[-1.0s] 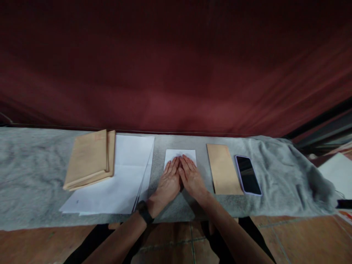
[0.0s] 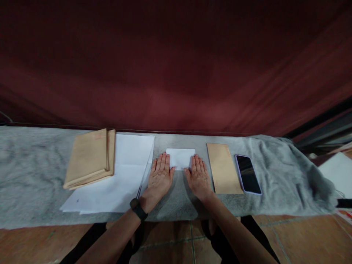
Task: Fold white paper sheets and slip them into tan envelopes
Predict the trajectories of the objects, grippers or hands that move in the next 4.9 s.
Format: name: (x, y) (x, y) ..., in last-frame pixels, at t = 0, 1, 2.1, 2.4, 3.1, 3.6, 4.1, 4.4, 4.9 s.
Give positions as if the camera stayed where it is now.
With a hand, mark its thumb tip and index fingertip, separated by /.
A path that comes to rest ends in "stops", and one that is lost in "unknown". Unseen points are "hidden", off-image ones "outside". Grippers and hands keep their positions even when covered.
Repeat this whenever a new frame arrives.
left hand: (172, 169)/(168, 156) (179, 169)/(183, 156) (173, 161)/(167, 150) (171, 159)/(166, 149) (180, 160)/(182, 150) (178, 160)/(173, 149) (176, 160)/(169, 149) (175, 159)/(166, 149) (184, 168)/(185, 156)
right hand: (186, 170)/(193, 157) (180, 164)/(181, 154) (187, 162)/(196, 151) (188, 161)/(196, 151) (182, 156)/(184, 149) (185, 159)/(191, 149) (188, 161)/(195, 151) (189, 161)/(196, 151) (188, 160)/(191, 150)

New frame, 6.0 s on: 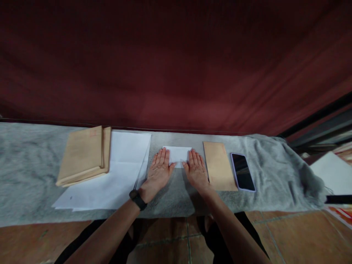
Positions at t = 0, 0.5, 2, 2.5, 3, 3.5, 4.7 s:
left hand: (173, 164)/(168, 151) (170, 162)/(164, 150) (174, 167)/(171, 154) (169, 162)/(163, 151) (177, 163)/(180, 153) (175, 158)/(177, 147) (168, 156)/(163, 146)
right hand: (184, 164)/(190, 152) (187, 163)/(191, 152) (183, 168)/(188, 155) (185, 167)/(192, 155) (180, 160)/(182, 152) (180, 157)/(182, 149) (188, 159)/(192, 150)

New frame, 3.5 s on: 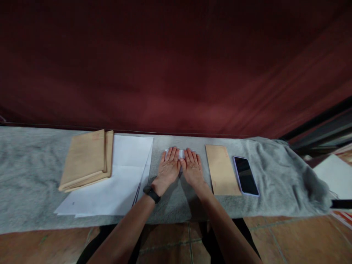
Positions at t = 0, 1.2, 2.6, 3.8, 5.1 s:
folded white paper sheet: (180, 160) (180, 160) (180, 160) (177, 146) (176, 163)
left hand: (178, 162)/(179, 151) (171, 159)/(166, 149) (171, 158)/(170, 149) (172, 148)/(176, 146) (165, 164)/(164, 156)
right hand: (182, 161)/(184, 152) (191, 162)/(194, 153) (190, 163)/(191, 153) (194, 152)/(190, 149) (184, 165)/(183, 155)

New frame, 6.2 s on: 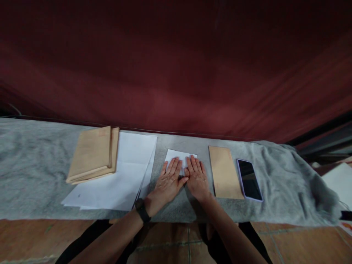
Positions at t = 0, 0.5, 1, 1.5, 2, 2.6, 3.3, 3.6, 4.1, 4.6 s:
left hand: (186, 179)/(182, 163) (179, 176)/(172, 160) (178, 175)/(176, 160) (178, 182)/(183, 167) (178, 176)/(176, 162) (174, 169)/(168, 156) (180, 169)/(182, 158) (180, 168)/(183, 156) (180, 165)/(183, 154) (179, 163)/(179, 153)
right hand: (186, 171)/(187, 159) (192, 168)/(194, 157) (193, 166)/(194, 155) (179, 178)/(181, 164) (184, 174)/(189, 161) (189, 172)/(196, 160) (182, 166)/(184, 157) (181, 166)/(184, 156) (182, 164)/(184, 155) (185, 163)/(189, 153)

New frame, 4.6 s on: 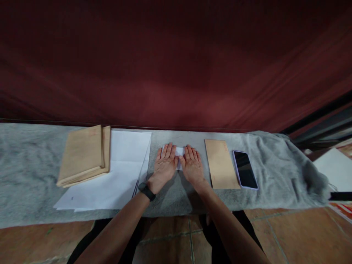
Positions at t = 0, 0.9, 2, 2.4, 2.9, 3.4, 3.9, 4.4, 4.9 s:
left hand: (176, 158)/(175, 148) (175, 155)/(174, 148) (180, 167)/(182, 155) (176, 164)/(177, 152) (173, 160)/(168, 148) (172, 159)/(166, 148) (179, 169)/(183, 156) (178, 166)/(180, 155) (176, 163)/(174, 151)
right hand: (181, 158)/(185, 148) (184, 158)/(187, 148) (180, 159)/(181, 149) (180, 162)/(182, 151) (185, 160)/(190, 149) (187, 161)/(192, 150) (180, 163)/(181, 152) (181, 164)/(183, 153) (185, 162)/(189, 150)

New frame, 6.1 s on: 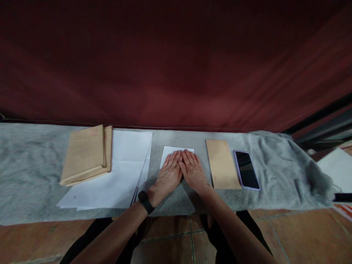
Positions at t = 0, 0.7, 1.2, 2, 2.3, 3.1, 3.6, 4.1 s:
left hand: (180, 169)/(183, 156) (176, 162)/(174, 150) (175, 159)/(170, 148) (174, 158)/(169, 147) (179, 165)/(180, 153) (178, 163)/(175, 150) (175, 160)/(169, 148) (171, 158)/(167, 148)
right hand: (181, 164)/(182, 153) (184, 161)/(188, 150) (187, 160)/(192, 149) (188, 160)/(193, 150) (183, 163)/(184, 152) (185, 163)/(188, 151) (189, 160)/(192, 150) (190, 160)/(193, 150)

